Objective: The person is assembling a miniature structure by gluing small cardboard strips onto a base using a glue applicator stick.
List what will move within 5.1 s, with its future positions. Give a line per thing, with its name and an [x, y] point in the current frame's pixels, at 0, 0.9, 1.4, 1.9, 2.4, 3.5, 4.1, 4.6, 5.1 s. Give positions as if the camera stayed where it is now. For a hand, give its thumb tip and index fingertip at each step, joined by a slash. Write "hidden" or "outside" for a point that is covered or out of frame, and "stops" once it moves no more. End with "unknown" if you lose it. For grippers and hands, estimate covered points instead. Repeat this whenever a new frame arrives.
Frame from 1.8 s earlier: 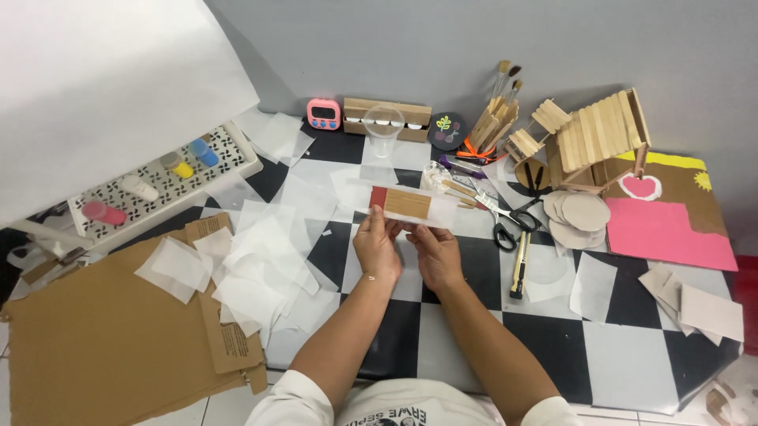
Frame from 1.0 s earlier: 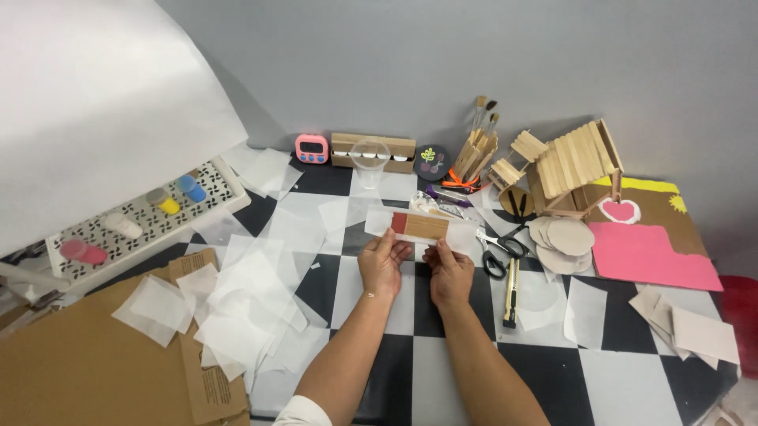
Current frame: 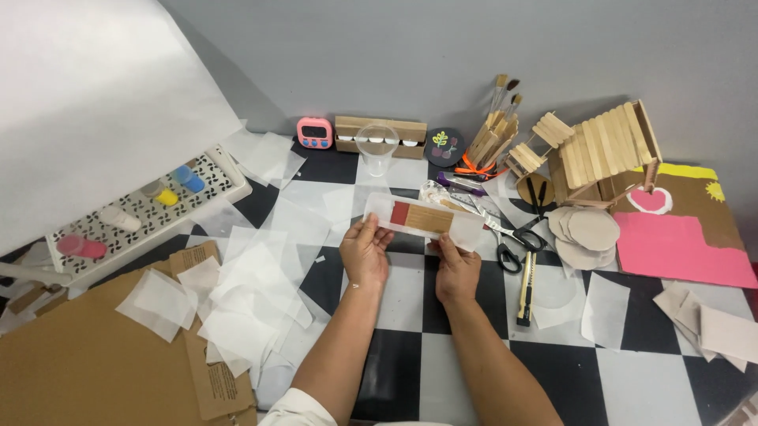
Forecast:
red-tipped cardboard strip on translucent paper: [423, 218] [414, 217] [418, 217] [428, 227] [390, 264] [388, 279] [382, 277] stops
left hand: [372, 213]/[372, 222] [416, 227]/[416, 231] [416, 228]/[416, 226] [430, 235]/[430, 233] [389, 264]/[385, 262] [392, 296]/[379, 245] [392, 300]/[391, 244] [391, 301]/[384, 239] [360, 270]/[362, 253]
right hand: [442, 233]/[440, 234] [441, 234]/[437, 235] [480, 233]/[483, 223] [445, 236]/[443, 227] [400, 267]/[395, 252] [393, 285]/[392, 256] [389, 286]/[392, 255] [389, 287]/[393, 257] [389, 286]/[385, 260]

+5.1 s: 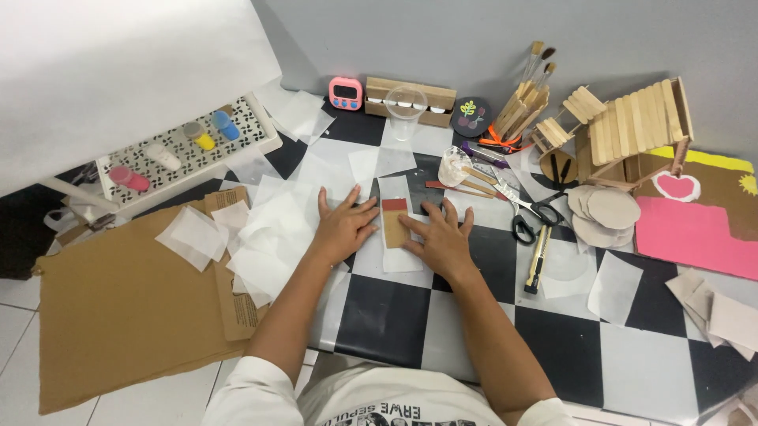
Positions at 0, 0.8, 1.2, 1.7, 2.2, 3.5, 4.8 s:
red-tipped cardboard strip on translucent paper: [396, 224] [398, 224] [415, 218] stops
wooden glue applicator stick: [481, 176] [481, 176] [481, 176] [476, 162] [475, 161] [498, 159] [478, 148]
left hand: [378, 226]/[381, 211] [399, 250]/[387, 199] [399, 253]/[388, 195] [408, 248]/[400, 192] [413, 245]/[407, 190] stops
right hand: [404, 243]/[402, 219] [404, 243]/[402, 221] [420, 223]/[427, 203] [471, 163]/[481, 145] [472, 152]/[469, 154] [525, 150]/[519, 142] [490, 139]/[485, 134]

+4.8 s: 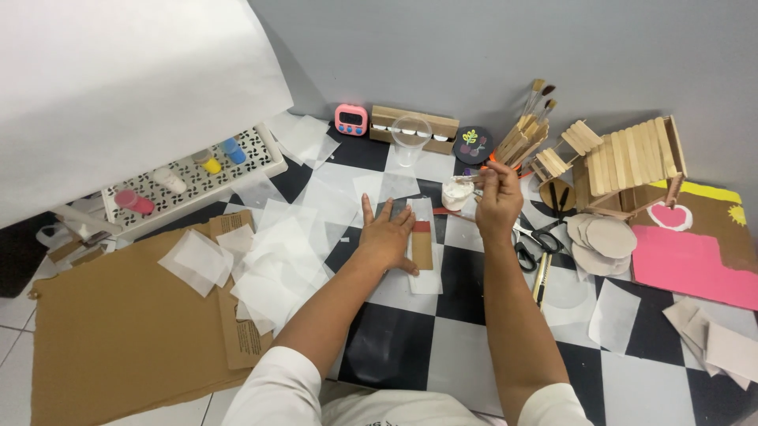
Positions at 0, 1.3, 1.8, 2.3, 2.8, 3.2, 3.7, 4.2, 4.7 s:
wooden glue applicator stick: [481, 176] [462, 230] [461, 230] [461, 227] [463, 224] [463, 230] [463, 236] [462, 235] [459, 245]
right hand: [494, 170]/[488, 164] [464, 222]/[472, 211] [462, 220]/[467, 218] [460, 216]/[467, 210] [462, 218]/[471, 204] [468, 219]/[471, 208] [467, 224]/[469, 212] [467, 224]/[468, 211] [457, 234]/[455, 218]

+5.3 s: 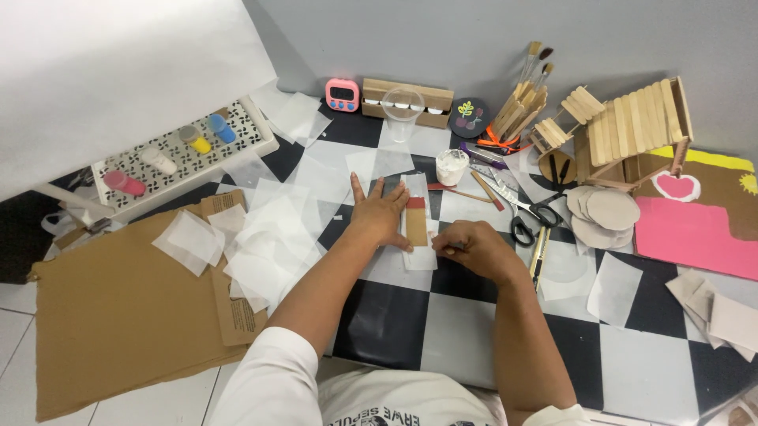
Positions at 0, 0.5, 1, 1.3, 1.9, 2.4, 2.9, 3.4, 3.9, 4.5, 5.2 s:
wooden glue applicator stick: [441, 241] [482, 168] [462, 165] [469, 170] [481, 170] [507, 169] [461, 206] [460, 210] [460, 208] [459, 208] [460, 222]
small cup of white glue: [451, 167] [451, 167] [451, 167] [459, 175] [453, 174] [441, 158] [421, 151] stops
left hand: [411, 249]/[407, 193] [411, 250]/[406, 194] [413, 255]/[405, 187] [415, 237]/[402, 182] [448, 192]/[439, 164] [435, 172]/[435, 146] [405, 175]/[398, 144] [404, 231]/[400, 217] [416, 238]/[405, 209] [418, 254]/[405, 209] [417, 254]/[404, 211]
right hand: [440, 252]/[431, 247] [492, 171]/[494, 163] [458, 163]/[456, 156] [464, 166]/[465, 159] [480, 159]/[481, 160] [524, 161]/[526, 164] [475, 201]/[476, 192] [474, 206]/[476, 198] [472, 205]/[473, 199] [468, 205]/[468, 200] [468, 212]/[469, 209]

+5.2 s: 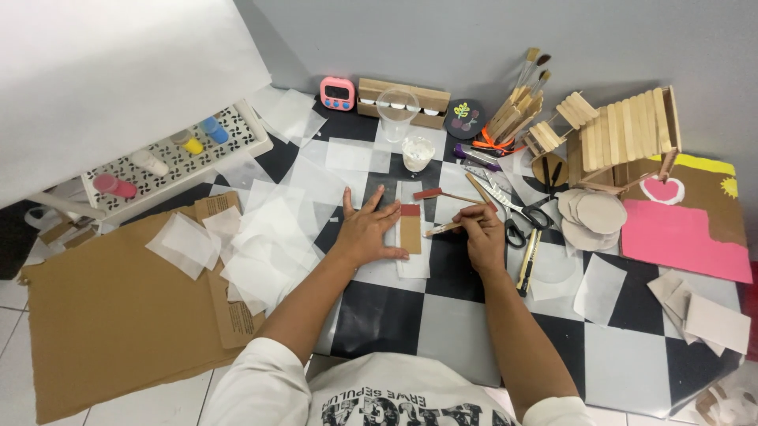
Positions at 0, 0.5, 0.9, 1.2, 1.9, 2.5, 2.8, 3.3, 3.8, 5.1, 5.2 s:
wooden glue applicator stick: [454, 225] [448, 235] [446, 250] [444, 230] [449, 243] [442, 225] [446, 220] [440, 216] [439, 213] [438, 151] [438, 151]
right hand: [462, 215]/[463, 213] [452, 239]/[449, 230] [452, 255]/[447, 248] [450, 235]/[444, 228] [455, 247]/[450, 239] [450, 233]/[443, 225] [454, 224]/[447, 212] [451, 223]/[443, 220] [449, 224]/[441, 220] [433, 164]/[433, 165] [428, 182]/[426, 179]

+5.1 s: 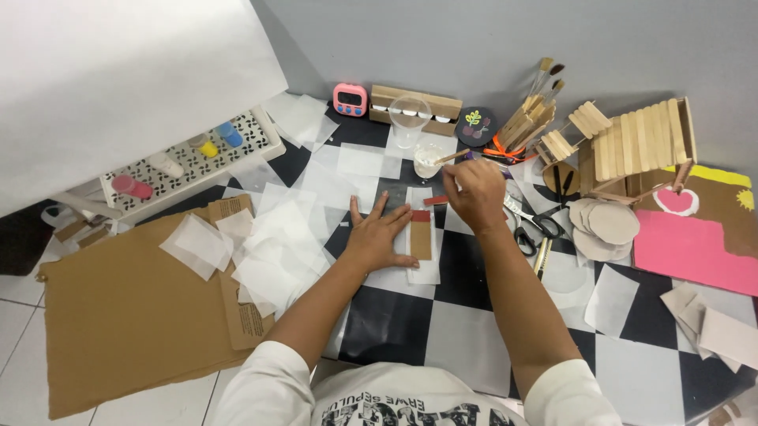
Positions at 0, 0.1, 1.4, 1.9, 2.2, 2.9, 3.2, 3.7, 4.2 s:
yellow and black utility knife: [541, 259] [541, 259] [503, 260] [458, 255] [452, 259] [440, 250] [459, 243] [504, 259] [504, 259]
left hand: [420, 264]/[410, 213] [421, 264]/[411, 211] [433, 270]/[409, 211] [434, 270]/[409, 210] [432, 270]/[408, 210] [434, 270]/[438, 221] [432, 271]/[432, 225] [427, 271]/[428, 230] [429, 273]/[429, 231]
right hand: [444, 170]/[444, 171] [438, 188]/[437, 185] [506, 262]/[499, 243] [458, 255]/[450, 239] [454, 267]/[444, 244] [447, 256]/[439, 253] [465, 253]/[455, 238] [444, 233]/[429, 219] [436, 227]/[425, 220]

